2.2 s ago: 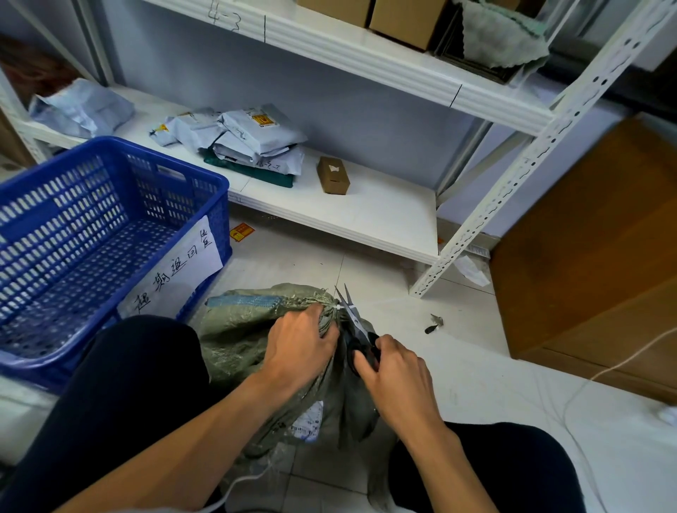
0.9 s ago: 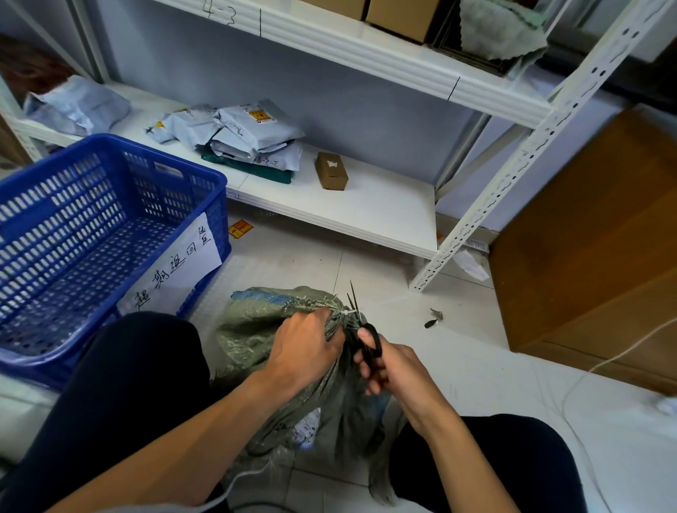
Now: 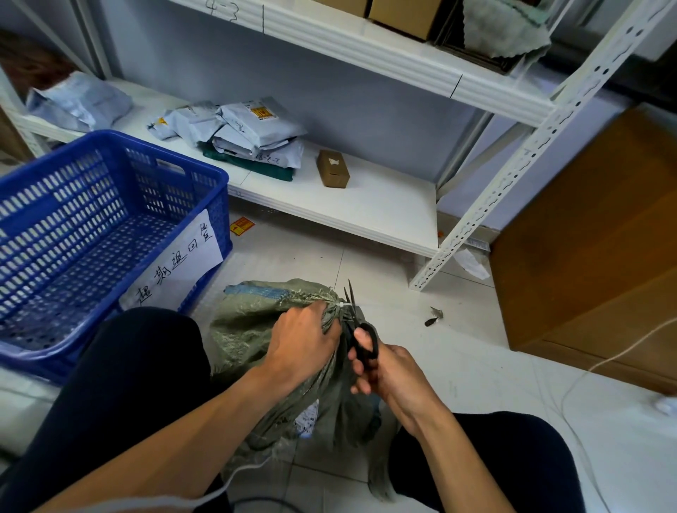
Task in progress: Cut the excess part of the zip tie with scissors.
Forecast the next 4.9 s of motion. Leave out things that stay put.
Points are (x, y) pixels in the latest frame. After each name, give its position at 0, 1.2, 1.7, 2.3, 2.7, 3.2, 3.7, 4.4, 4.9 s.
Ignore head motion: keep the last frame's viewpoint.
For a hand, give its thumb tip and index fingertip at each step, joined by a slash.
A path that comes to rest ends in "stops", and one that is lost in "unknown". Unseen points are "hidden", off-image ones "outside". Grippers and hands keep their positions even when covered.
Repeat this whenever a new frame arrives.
green woven bag: (298, 365) (299, 364) (300, 366) (306, 368) (305, 370) (306, 378) (303, 357) (309, 326) (321, 278)
black-handled scissors: (358, 323) (356, 332) (360, 324) (357, 324) (355, 322) (345, 314) (338, 303) (345, 276) (377, 238)
left hand: (337, 313)/(326, 318) (331, 316)/(321, 313) (332, 315)/(322, 322) (337, 322)/(328, 328) (334, 320)/(325, 332) (354, 305)/(344, 320) (337, 289)/(334, 305) (344, 265)/(338, 284) (347, 234)/(350, 244)
right hand: (355, 330)/(346, 357) (352, 339)/(351, 363) (356, 332)/(350, 358) (355, 331)/(350, 358) (352, 330)/(346, 359) (341, 344)/(343, 349) (358, 315)/(366, 314) (357, 293)/(348, 301) (385, 249)/(382, 253)

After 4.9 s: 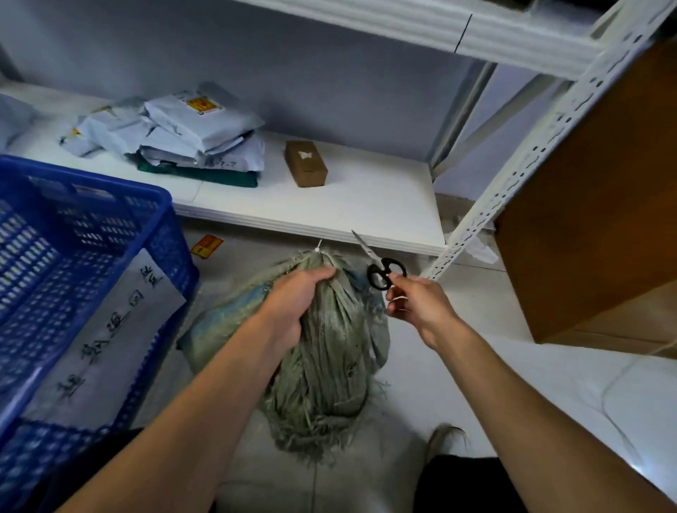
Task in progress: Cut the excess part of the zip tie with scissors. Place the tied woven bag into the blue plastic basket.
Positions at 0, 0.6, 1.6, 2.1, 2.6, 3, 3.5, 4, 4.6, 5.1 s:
green woven bag: (310, 338) (300, 294) (308, 305) (311, 355) outside outside outside outside hidden outside
black-handled scissors: (378, 263) (378, 230) (379, 219) (379, 219) (379, 219) (379, 219) (379, 219) (379, 219) hidden hidden
left hand: (337, 271)/(343, 281) (327, 254)/(308, 260) (335, 267)/(308, 275) (324, 321)/(330, 327) (310, 447)/(339, 399) (335, 449)/(329, 477) (217, 365)/(241, 292) outside unknown
right hand: (390, 277)/(388, 284) (384, 243)/(377, 248) (376, 237)/(368, 241) (368, 317)/(357, 288) (359, 465)/(364, 386) (342, 467)/(351, 413) (213, 385)/(203, 277) outside unknown

